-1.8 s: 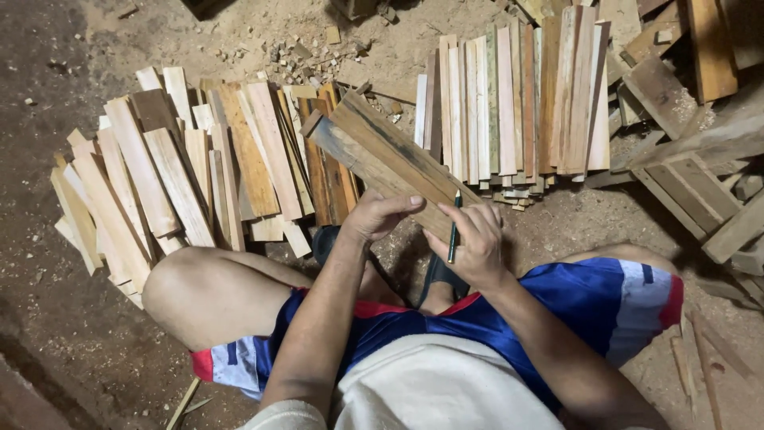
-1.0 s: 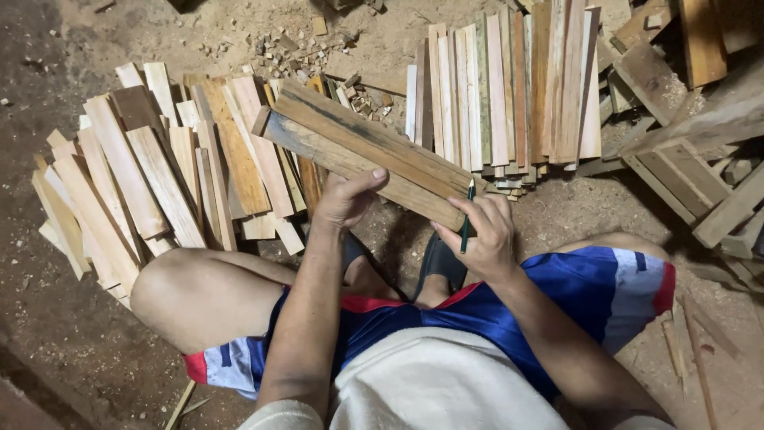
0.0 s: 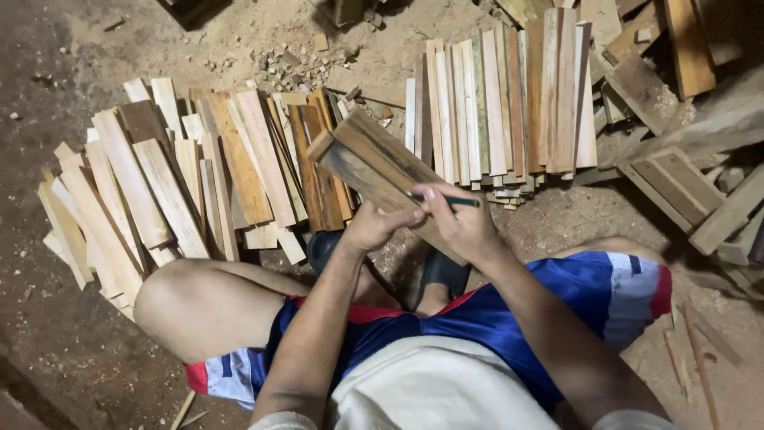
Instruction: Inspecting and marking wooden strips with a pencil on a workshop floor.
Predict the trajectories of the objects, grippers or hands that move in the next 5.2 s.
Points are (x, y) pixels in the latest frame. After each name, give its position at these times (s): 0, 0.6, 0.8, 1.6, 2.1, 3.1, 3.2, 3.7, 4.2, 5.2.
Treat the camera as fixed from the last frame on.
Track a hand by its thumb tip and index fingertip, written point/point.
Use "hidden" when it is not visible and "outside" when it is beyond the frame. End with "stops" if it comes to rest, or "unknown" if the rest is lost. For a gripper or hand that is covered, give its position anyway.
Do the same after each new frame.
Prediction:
green pencil: (446, 199) (463, 204) (474, 202) (435, 159) (472, 187) (538, 141) (536, 140) (523, 145) (429, 196) (409, 186)
dark-stained wooden template strip with end block: (388, 199) (355, 182) (361, 183) (409, 203) (390, 191) (459, 165) (463, 166) (446, 163) (386, 145) (370, 140)
wide brown wooden strip with dark streak: (400, 164) (374, 148) (377, 149) (426, 178) (402, 156) (530, 86) (529, 85) (524, 101) stops
pale pink wooden strip: (266, 158) (266, 158) (266, 158) (266, 158) (266, 158) (266, 158) (266, 158) (266, 158) (266, 158) (312, 137)
left hand: (422, 222)/(421, 193) (388, 193)/(380, 164) (388, 196)/(378, 166) (439, 235)/(442, 211) (414, 204)/(409, 171) (470, 157)/(465, 148) (470, 157)/(466, 148) (447, 153)/(445, 146) (388, 150)/(390, 151) (348, 192)/(344, 175)
right hand: (428, 188)/(413, 187) (444, 197)/(431, 197) (450, 194)/(438, 194) (409, 144)/(394, 140) (445, 178)/(451, 160) (509, 136)/(544, 121) (509, 134)/(544, 118) (503, 128)/(522, 124) (398, 204)/(416, 178) (385, 188)/(396, 171)

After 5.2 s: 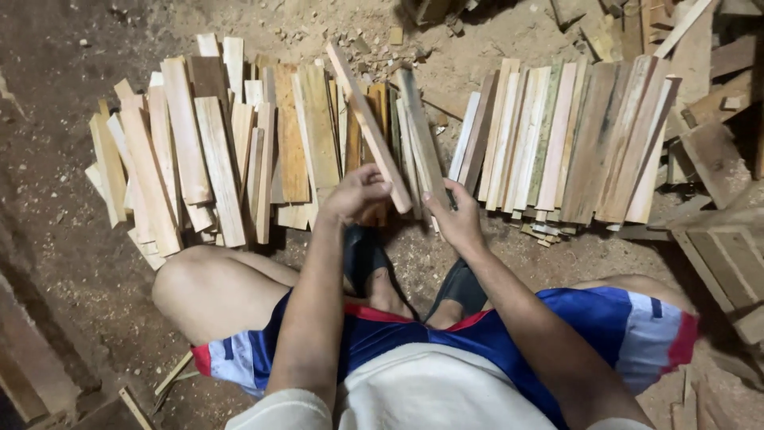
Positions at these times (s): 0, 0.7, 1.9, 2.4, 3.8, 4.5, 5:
green pencil: (451, 198) (468, 216) (461, 220) (465, 223) (514, 225) (502, 209) (504, 223)
dark-stained wooden template strip with end block: (424, 143) (420, 153) (406, 168) (407, 169) (400, 167) (430, 197) (420, 178)
pale pink wooden strip: (369, 128) (398, 156) (414, 155) (416, 156) (409, 149) (438, 174) (433, 156)
left hand: (388, 190)/(388, 172) (438, 193)/(437, 170) (437, 190)/(435, 163) (441, 195)/(437, 166) (426, 186)/(422, 154) (462, 222)/(461, 188) (455, 201)/(455, 166)
right hand: (427, 196)/(441, 180) (442, 214)/(459, 187) (442, 222)/(454, 201) (444, 223)/(460, 200) (502, 200)/(480, 204) (486, 183)/(470, 181) (489, 201)/(473, 204)

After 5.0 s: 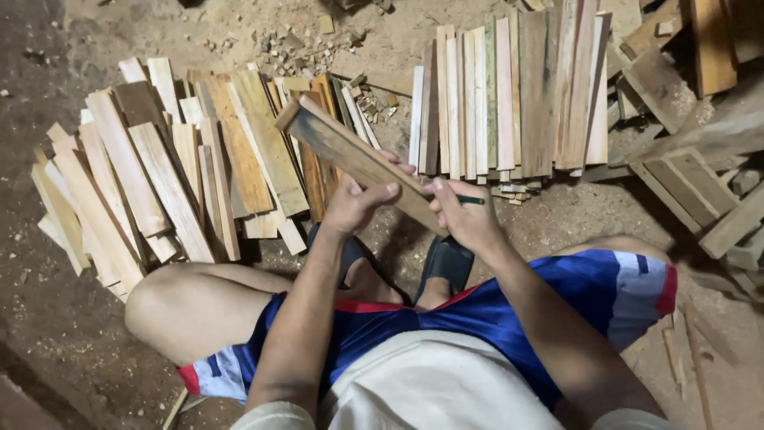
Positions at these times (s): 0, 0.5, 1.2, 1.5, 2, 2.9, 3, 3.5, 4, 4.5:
green pencil: (457, 198) (440, 217) (442, 225) (440, 225) (443, 225) (455, 218) (464, 221) (419, 164) (427, 162) (468, 200)
dark-stained wooden template strip with end block: (364, 173) (364, 180) (364, 185) (362, 184) (364, 182) (339, 178) (343, 177) (403, 206) (402, 208) (346, 176)
pale pink wooden strip: (369, 149) (369, 154) (371, 160) (368, 158) (370, 156) (349, 151) (353, 155) (413, 180) (416, 181) (355, 148)
left hand: (401, 187)/(397, 153) (403, 190)/(396, 151) (395, 202)/(397, 150) (396, 200)/(397, 149) (400, 199)/(398, 151) (361, 183)/(357, 137) (363, 184)/(359, 137) (436, 236)/(437, 209) (431, 238)/(435, 214) (382, 191)/(378, 138)
right hand: (437, 180)/(425, 187) (416, 220)/(424, 196) (416, 226)/(424, 203) (415, 224)/(423, 202) (417, 225)/(424, 203) (425, 223)/(434, 200) (434, 223)/(448, 193) (395, 143)/(376, 147) (401, 143)/(383, 158) (444, 187)/(431, 196)

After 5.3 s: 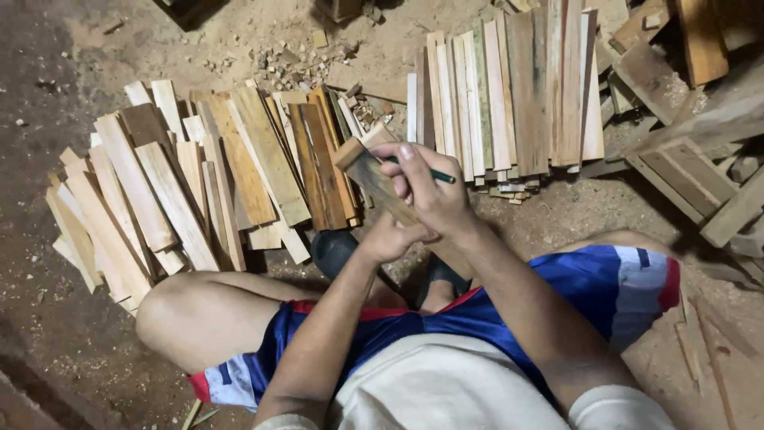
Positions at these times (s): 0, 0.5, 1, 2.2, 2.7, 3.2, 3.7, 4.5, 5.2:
green pencil: (421, 168) (467, 182) (472, 207) (563, 147) (444, 201) (419, 196) (424, 198) (457, 199) (453, 200)
dark-stained wooden template strip with end block: (405, 211) (397, 201) (385, 186) (479, 159) (396, 149) (373, 157) (380, 159) (415, 137) (406, 136)
pale pink wooden strip: (420, 183) (405, 176) (401, 150) (566, 72) (546, 91) stops
wide yellowish wooden strip: (271, 155) (271, 155) (271, 155) (271, 155) (271, 155) (271, 155) (260, 159) (371, 168) (364, 196)
left hand: (430, 238)/(430, 222) (421, 223)/(423, 196) (410, 186)/(395, 160) (492, 166)/(486, 150) (385, 149)/(378, 147) (303, 200)/(275, 197) (292, 198)/(273, 195) (405, 186)/(399, 163) (278, 145)/(325, 123)
right hand: (405, 145)/(381, 149) (444, 156)/(423, 158) (452, 195)/(448, 189) (546, 133)/(569, 124) (414, 203)/(426, 185) (391, 208)/(402, 188) (395, 212)/(407, 190) (419, 208)/(437, 178) (421, 206)/(440, 172)

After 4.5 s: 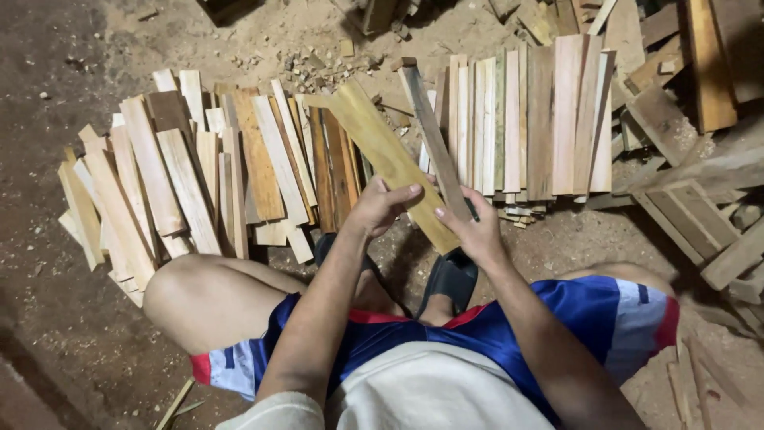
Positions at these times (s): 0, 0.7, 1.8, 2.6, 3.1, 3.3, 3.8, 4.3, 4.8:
green pencil: (470, 208) (466, 208) (452, 221) (461, 224) (504, 215) (500, 219) (456, 188) (463, 185) (466, 208)
dark-stained wooden template strip with end block: (434, 143) (426, 142) (383, 175) (363, 177) (352, 172) (381, 183) (415, 211) (420, 213) (382, 183)
wide yellowish wooden strip: (395, 166) (393, 190) (378, 182) (370, 171) (361, 166) (390, 177) (425, 205) (434, 207) (394, 174)
left hand: (421, 190)/(417, 168) (305, 136)/(352, 121) (424, 201)/(420, 167) (390, 184)/(380, 153) (371, 177)/(362, 146) (410, 196)/(404, 164) (447, 242)/(445, 210) (448, 246)/(447, 217) (417, 207)/(418, 165)
right hand: (432, 213)/(452, 186) (434, 211)/(456, 180) (425, 229)/(437, 200) (435, 225)/(448, 204) (491, 201)/(493, 180) (504, 200)/(482, 186) (442, 163)/(416, 166) (448, 157)/(425, 163) (447, 187)/(428, 193)

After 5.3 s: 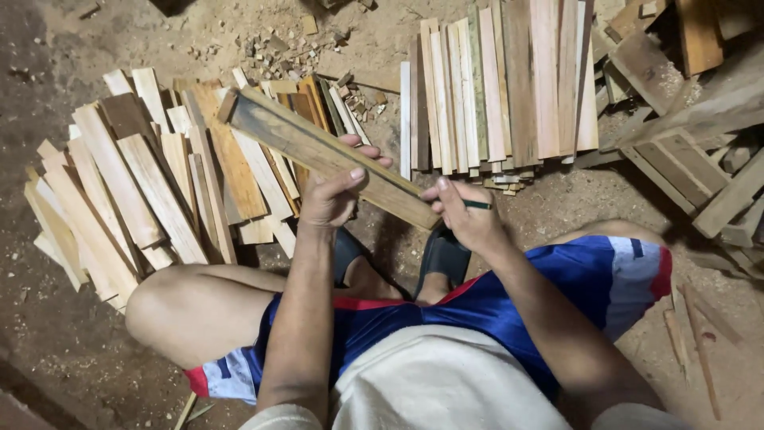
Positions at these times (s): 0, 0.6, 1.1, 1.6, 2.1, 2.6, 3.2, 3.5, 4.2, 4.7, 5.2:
green pencil: (463, 202) (465, 222) (443, 212) (440, 227) (440, 230) (451, 223) (483, 198) (472, 212) (467, 211) (470, 210) (450, 149)
dark-stained wooden template strip with end block: (330, 164) (322, 158) (369, 164) (370, 176) (368, 178) (352, 177) (335, 172) (331, 171) (331, 170) (376, 172) (422, 196)
wide yellowish wooden strip: (338, 154) (331, 152) (367, 172) (380, 157) (378, 157) (361, 154) (351, 153) (352, 153) (352, 151) (393, 152) (441, 179)
left hand: (360, 173)/(351, 134) (342, 162)/(331, 128) (402, 185)/(392, 148) (408, 198)/(401, 154) (406, 200)/(401, 156) (383, 182)/(374, 137) (362, 177)/(351, 133) (358, 176)/(347, 131) (362, 178)/(353, 135) (414, 202)/(412, 185) (448, 240)/(450, 219)
right hand: (441, 180)/(427, 194) (440, 208)/(431, 210) (413, 223)/(426, 191) (414, 228)/(425, 206) (413, 229)/(425, 206) (422, 230)/(434, 205) (454, 190)/(460, 171) (443, 207)/(442, 191) (429, 219)/(443, 186) (420, 220)/(432, 198) (437, 118)/(412, 118)

